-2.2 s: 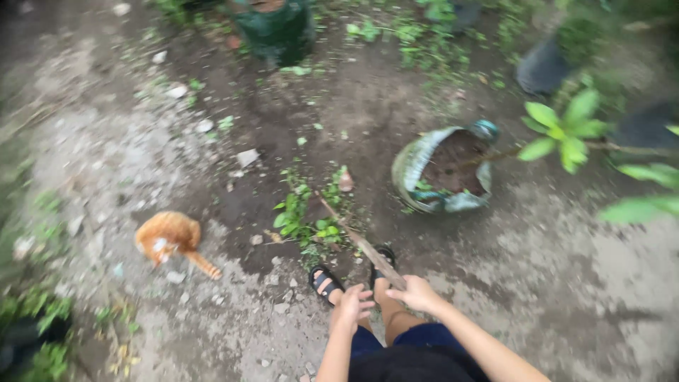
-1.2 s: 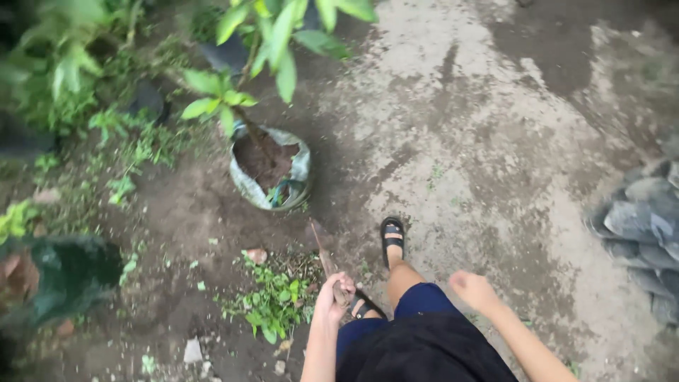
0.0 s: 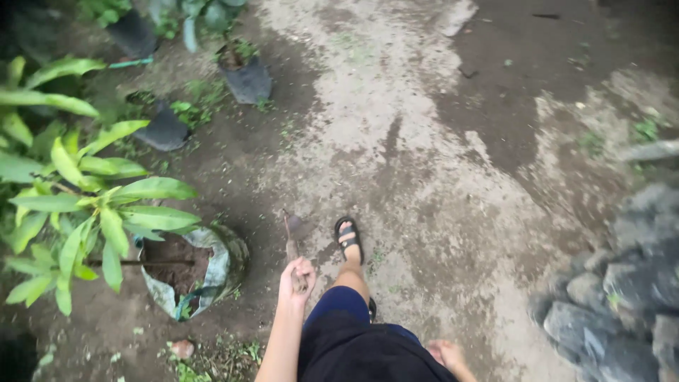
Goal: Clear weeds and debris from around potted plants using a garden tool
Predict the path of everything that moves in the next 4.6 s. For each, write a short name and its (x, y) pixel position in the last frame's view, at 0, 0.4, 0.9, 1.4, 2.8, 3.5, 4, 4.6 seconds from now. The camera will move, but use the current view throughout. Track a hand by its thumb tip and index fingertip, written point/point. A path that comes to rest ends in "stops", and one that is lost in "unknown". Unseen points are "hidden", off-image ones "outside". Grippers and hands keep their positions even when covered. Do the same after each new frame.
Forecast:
wooden-handled garden hoe: (292, 250) (313, 190) (276, 122) (249, 38) (234, 69) (224, 40) (231, 69) (229, 63)
left hand: (302, 259)/(295, 267) (313, 179)/(308, 187) (287, 121)/(284, 129) (281, 44)/(277, 49) (250, 75)/(252, 83) (248, 59)/(247, 64) (253, 76)/(252, 82) (242, 71)/(239, 77)

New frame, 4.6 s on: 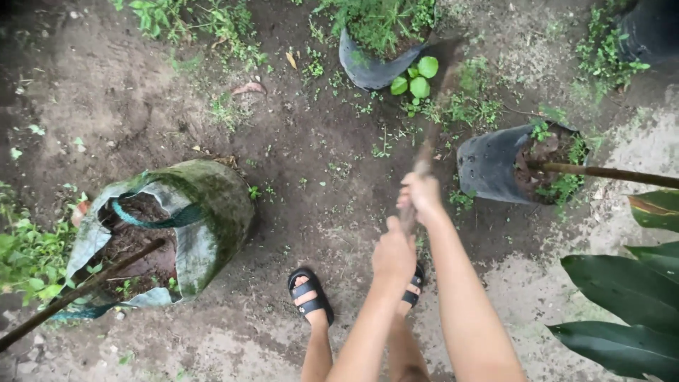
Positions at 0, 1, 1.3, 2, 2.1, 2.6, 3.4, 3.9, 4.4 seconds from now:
wooden-handled garden hoe: (424, 159) (457, 155) (513, 127) (462, 224) (456, 241) (535, 163) (421, 267) (452, 194) (432, 225)
small broad-leafed weed: (417, 79) (417, 79) (417, 79) (417, 79) (417, 79) (417, 79) (417, 79) (417, 79) (408, 111)
left hand: (410, 238)/(397, 227) (425, 218)/(413, 208) (475, 201)/(460, 194) (459, 300)/(448, 290) (461, 325)/(444, 313) (500, 237)/(488, 234) (390, 372)/(384, 365) (392, 374)/(384, 373) outside
right hand: (408, 179)/(410, 180) (432, 166)/(436, 170) (482, 142)/(488, 145) (449, 243)/(447, 256) (444, 265)/(447, 270) (504, 178)/(506, 182) (408, 296)/(409, 289) (434, 220)/(439, 220) (423, 255)/(426, 253)

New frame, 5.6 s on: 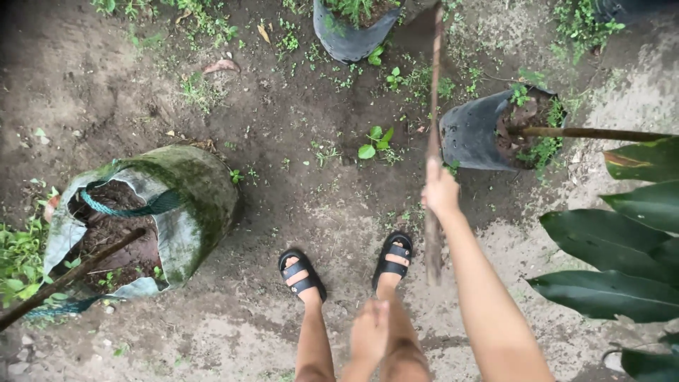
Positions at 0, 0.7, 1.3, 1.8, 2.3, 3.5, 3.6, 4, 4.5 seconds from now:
wooden-handled garden hoe: (434, 151) (426, 192) (438, 168) (450, 166) (441, 181) (428, 189) (414, 219) (408, 238) (408, 243)
left hand: (384, 303)/(383, 309) (424, 297)/(414, 281) (447, 266)/(434, 253) (437, 260)/(416, 239) (433, 283)/(416, 266) (417, 287)/(407, 275) (408, 317)/(391, 299) (410, 339)/(391, 321) (418, 355)/(398, 315)
right hand: (433, 163)/(424, 187) (427, 207)/(418, 227) (439, 174)/(433, 199) (446, 173)/(432, 194) (439, 188)/(424, 217) (430, 191)/(413, 218) (415, 217)/(399, 246) (408, 256)/(395, 284) (405, 251)/(401, 273)

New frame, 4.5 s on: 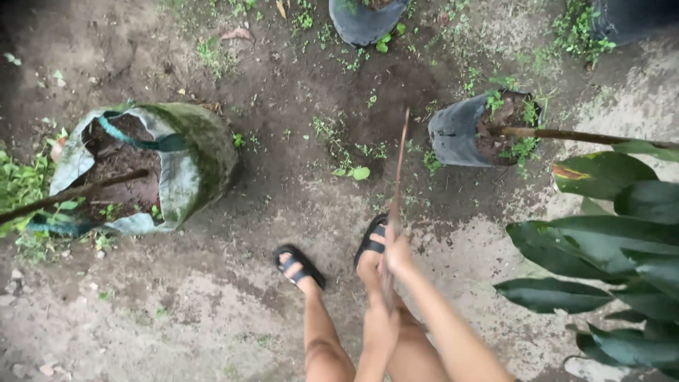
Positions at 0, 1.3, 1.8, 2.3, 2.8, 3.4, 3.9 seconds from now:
wooden-handled garden hoe: (395, 214) (350, 303) (432, 308) (329, 332) (295, 377) outside (285, 350)
small broad-leafed weed: (353, 172) (352, 231) (347, 253) (328, 267) (238, 307) (239, 273) (176, 252)
left hand: (390, 314)/(377, 276) outside/(342, 368) (406, 379)/(395, 360) outside outside outside outside
right hand: (391, 223)/(385, 245) (341, 352)/(347, 350) (396, 329)/(394, 328) (306, 356)/(317, 353) outside outside (277, 359)/(278, 377)

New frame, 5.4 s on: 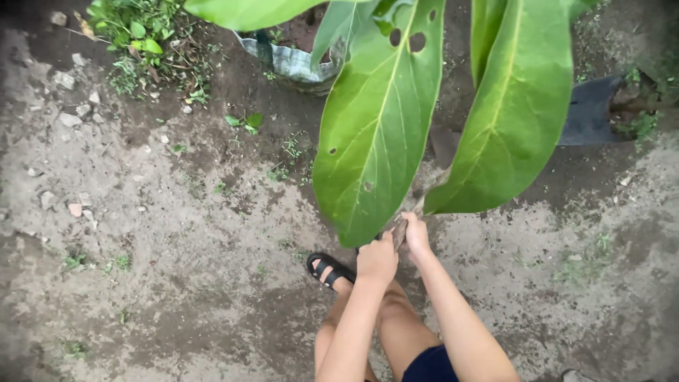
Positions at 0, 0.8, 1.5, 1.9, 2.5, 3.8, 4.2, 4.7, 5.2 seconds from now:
wooden-handled garden hoe: (418, 208) (216, 204) (283, 229) (194, 199) (288, 257) (259, 179) (247, 190) (90, 123) (115, 203)
small broad-leafed weed: (246, 122) (246, 122) (246, 122) (246, 122) (246, 122) (246, 122) (246, 122) (181, 88) (126, 83)
left hand: (393, 257)/(385, 243) (173, 253)/(180, 252) (241, 262)/(239, 260) (162, 240)/(161, 240) (287, 332)/(283, 324) (224, 262)/(223, 246) (217, 224)/(224, 223) (23, 143)/(38, 151) (68, 220)/(70, 211)
right hand: (400, 215)/(397, 226) (210, 211)/(209, 219) (288, 224)/(288, 229) (199, 201)/(204, 207) (298, 293)/(306, 289) (265, 220)/(269, 225) (237, 202)/(240, 210) (96, 128)/(98, 139) (110, 199)/(103, 208)

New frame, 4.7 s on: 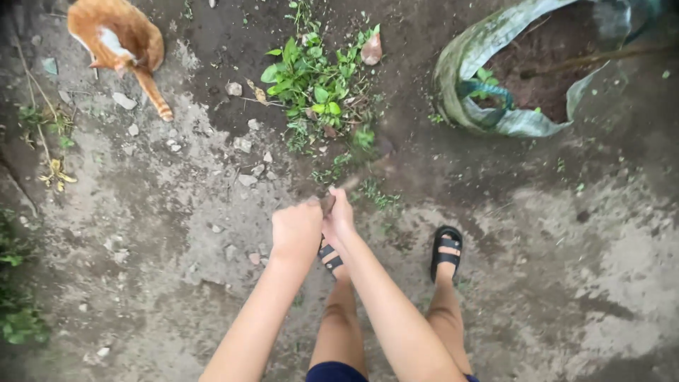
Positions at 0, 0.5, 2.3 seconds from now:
wooden-handled garden hoe: (342, 189) (333, 259) (259, 109)
small broad-leafed weed: (363, 139) (342, 142) (342, 142)
left hand: (310, 216)/(314, 221) (300, 277)/(297, 266) (280, 186)/(282, 189)
right hand: (329, 189)/(327, 199) (321, 252)/(314, 260) (491, 170)/(471, 164)

